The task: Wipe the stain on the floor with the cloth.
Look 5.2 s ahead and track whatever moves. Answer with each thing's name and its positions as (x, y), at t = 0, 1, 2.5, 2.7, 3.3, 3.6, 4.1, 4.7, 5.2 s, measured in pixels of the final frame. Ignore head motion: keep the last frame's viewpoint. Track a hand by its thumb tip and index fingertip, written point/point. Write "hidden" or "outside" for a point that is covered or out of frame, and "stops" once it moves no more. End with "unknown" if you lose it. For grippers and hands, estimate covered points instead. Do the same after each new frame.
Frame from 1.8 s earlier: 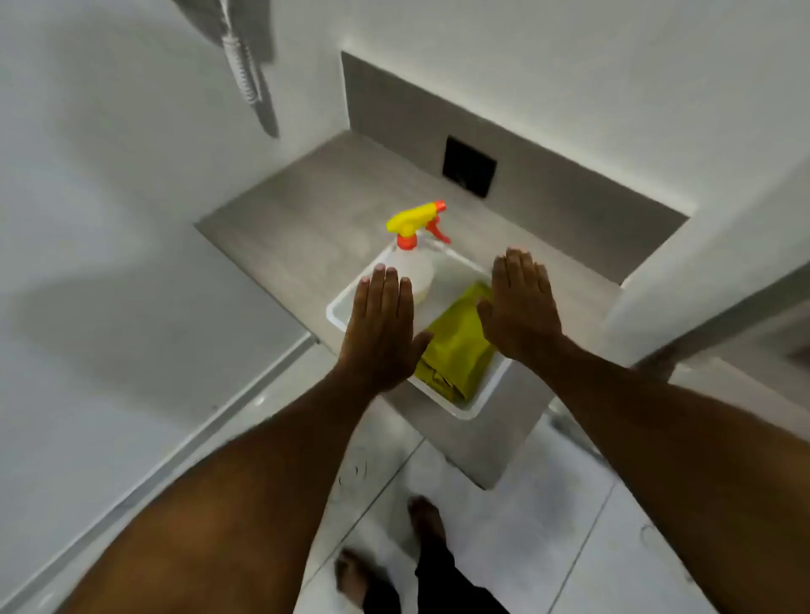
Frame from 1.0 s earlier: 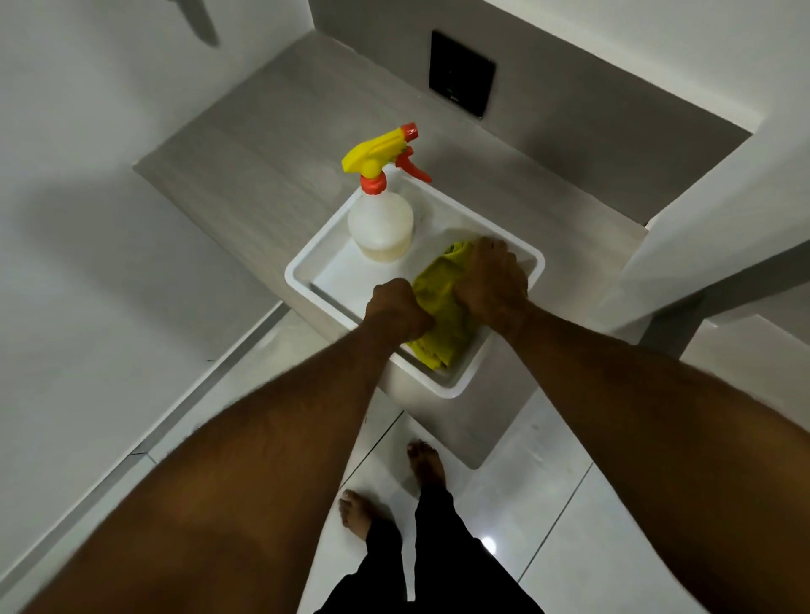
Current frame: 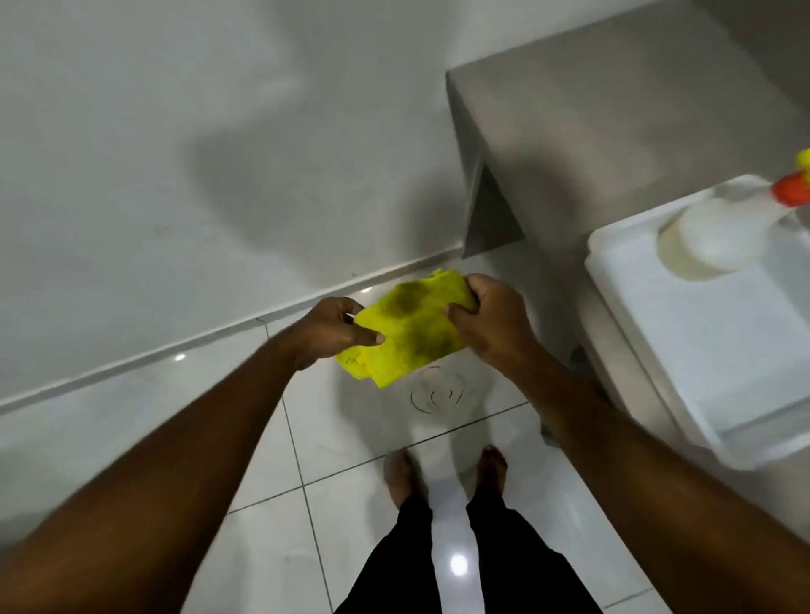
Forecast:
yellow cloth: (406, 327) (441, 402) (435, 369) (448, 383) (452, 385) (451, 396) (434, 398) (442, 394) (457, 383)
left hand: (379, 343)/(370, 328) (420, 403)/(414, 389) (405, 430)/(383, 380) stops
right hand: (449, 306)/(456, 305) (462, 392)/(465, 384) (421, 371)/(419, 353) (442, 397)/(428, 392) (440, 377)/(450, 361) (434, 399)/(430, 381) (419, 401)/(416, 381) (426, 393)/(429, 373) (444, 378)/(451, 361)

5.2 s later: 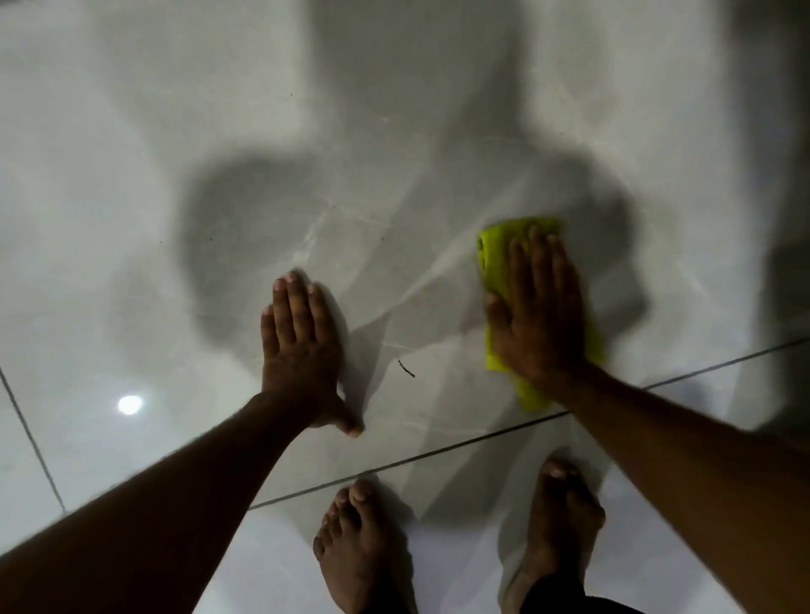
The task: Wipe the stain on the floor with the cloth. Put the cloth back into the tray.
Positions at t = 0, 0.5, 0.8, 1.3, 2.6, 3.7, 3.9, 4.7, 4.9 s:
yellow cloth: (535, 311) (444, 345) (454, 365) (566, 358) (458, 388) hidden hidden hidden hidden
left hand: (373, 442)/(307, 285) (375, 440)/(309, 285) (372, 439)/(308, 286) (369, 443)/(306, 285) (402, 424)/(339, 298) unknown
right hand: (493, 291)/(520, 242) (393, 358)/(384, 305) (404, 379)/(380, 331) (543, 324)/(584, 296) (437, 413)/(435, 355) unknown

